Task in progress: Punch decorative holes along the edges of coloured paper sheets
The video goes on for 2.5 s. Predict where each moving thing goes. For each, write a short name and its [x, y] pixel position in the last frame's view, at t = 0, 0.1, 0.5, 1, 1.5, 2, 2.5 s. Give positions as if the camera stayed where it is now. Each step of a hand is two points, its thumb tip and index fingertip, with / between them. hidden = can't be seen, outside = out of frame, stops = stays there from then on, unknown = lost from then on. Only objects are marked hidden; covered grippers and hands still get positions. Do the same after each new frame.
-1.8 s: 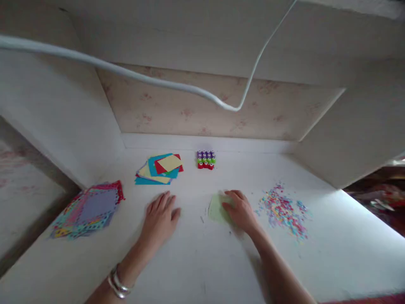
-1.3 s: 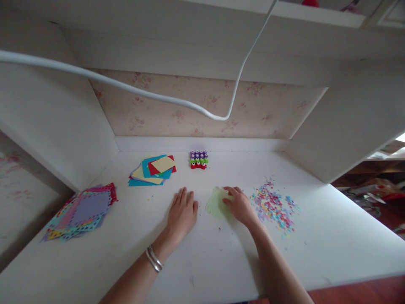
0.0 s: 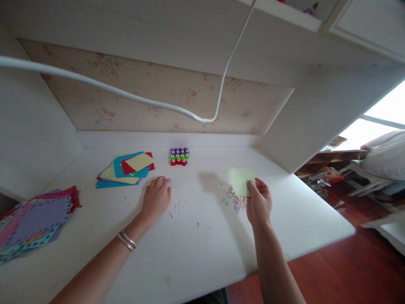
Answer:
light green paper sheet: [241, 182] [237, 182] [232, 188] [212, 189] [174, 199] stops
left hand: [169, 187]/[172, 182] [171, 190]/[175, 184] [225, 190]/[226, 185] [160, 185]/[164, 179] [158, 205]/[163, 201] [161, 208]/[166, 205] [163, 210]/[167, 210]
right hand: [251, 180]/[255, 179] [245, 180]/[249, 179] [243, 186]/[247, 184] [221, 185]/[224, 182] [180, 193]/[176, 186] [193, 180]/[193, 187] [192, 187]/[196, 193]

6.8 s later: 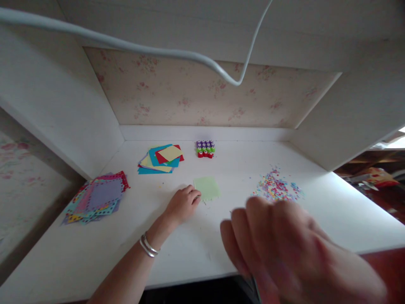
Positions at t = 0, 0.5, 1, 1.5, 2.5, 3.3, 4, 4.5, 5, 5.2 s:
small red craft punch: [211, 155] [211, 155] [214, 160] [226, 187] [227, 190] [226, 189] [224, 190] [220, 191] [217, 194] [215, 193]
left hand: [199, 197]/[201, 198] [199, 196]/[202, 189] [200, 197]/[203, 191] [203, 199]/[204, 194] [204, 202]/[206, 195] [204, 200]/[207, 193] [204, 202]/[207, 194] stops
right hand: [258, 237]/[247, 259] [218, 160]/[214, 157] [216, 161]/[213, 162] [230, 188]/[227, 191] [230, 191]/[227, 189] [230, 192]/[225, 188] [228, 194]/[223, 190] [226, 196]/[221, 192] [225, 194]/[221, 192] [224, 193]/[221, 192]

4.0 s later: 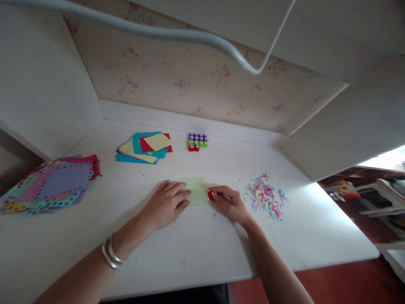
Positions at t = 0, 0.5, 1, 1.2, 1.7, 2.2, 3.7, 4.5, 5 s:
small red craft punch: [212, 195] [208, 197] [205, 198] [204, 198] [203, 198] [203, 198] [199, 199] [204, 202] [201, 202]
right hand: [215, 196]/[209, 191] [212, 198]/[207, 193] [212, 196]/[208, 192] [211, 195]/[207, 192] [210, 195]/[208, 193] [210, 195]/[207, 193] [208, 180]/[219, 196] [204, 184]/[213, 199] [206, 197]/[206, 189]

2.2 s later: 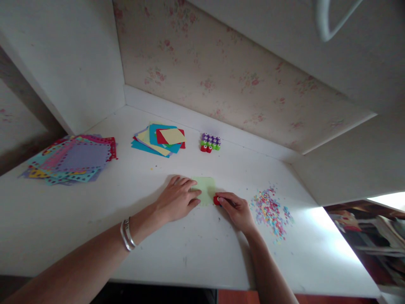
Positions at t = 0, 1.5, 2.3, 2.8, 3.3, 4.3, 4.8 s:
light green paper sheet: [204, 191] [204, 190] [203, 192] [205, 190] [204, 192] [195, 201] [180, 213]
small red craft punch: [217, 200] [215, 200] [218, 203] [217, 203] [217, 202] [207, 201] [213, 197]
left hand: [200, 200]/[202, 195] [199, 200]/[201, 195] [199, 200]/[202, 195] [198, 200]/[202, 195] [198, 200]/[201, 195] [204, 213]/[207, 195] [193, 194]/[195, 192]
right hand: [220, 199]/[216, 196] [222, 183]/[230, 201] [216, 186]/[223, 202] [218, 199]/[218, 192] [221, 203]/[215, 202] [212, 203]/[206, 198] [217, 197]/[212, 194]

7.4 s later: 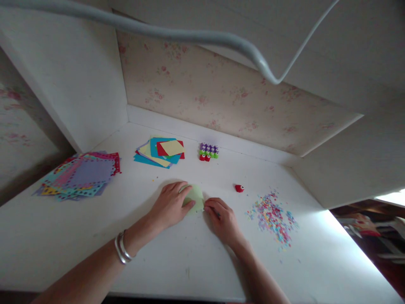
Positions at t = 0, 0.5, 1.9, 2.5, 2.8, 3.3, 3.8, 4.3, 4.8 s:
light green paper sheet: [193, 198] [195, 195] [206, 187] [204, 187] [205, 188] [200, 193] [197, 195] [194, 196] [197, 204]
small red craft punch: [208, 158] [208, 158] [208, 158] [208, 158] [208, 158] [208, 158] [208, 158] [209, 162] [215, 202]
left hand: [192, 201]/[193, 189] [213, 218]/[208, 230] [207, 201]/[204, 208] [207, 203]/[206, 208] [204, 200]/[202, 211] [200, 203]/[193, 217] [206, 213]/[194, 227] [192, 206]/[194, 201] [195, 204]/[197, 187]
right hand: [208, 208]/[203, 207] [212, 202]/[213, 195] [210, 207]/[206, 209] [209, 207]/[205, 211] [216, 204]/[212, 207] [262, 209]/[258, 207] [224, 191]/[220, 190] [211, 162]/[206, 160] [219, 203]/[215, 201]

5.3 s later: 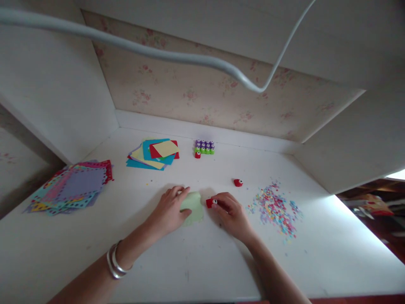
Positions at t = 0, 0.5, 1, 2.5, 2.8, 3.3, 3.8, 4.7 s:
small red craft punch: [211, 203] [209, 203] [212, 202] [208, 209] stops
left hand: [187, 208]/[191, 189] [194, 207]/[191, 187] [195, 208]/[193, 191] [195, 208]/[196, 193] [199, 218]/[201, 204] stops
right hand: [214, 205]/[210, 201] [213, 204]/[209, 201] [214, 204]/[210, 199] [213, 207]/[207, 204] [213, 209]/[207, 208] [212, 210]/[206, 210] [240, 193]/[237, 213] [214, 194]/[227, 211]

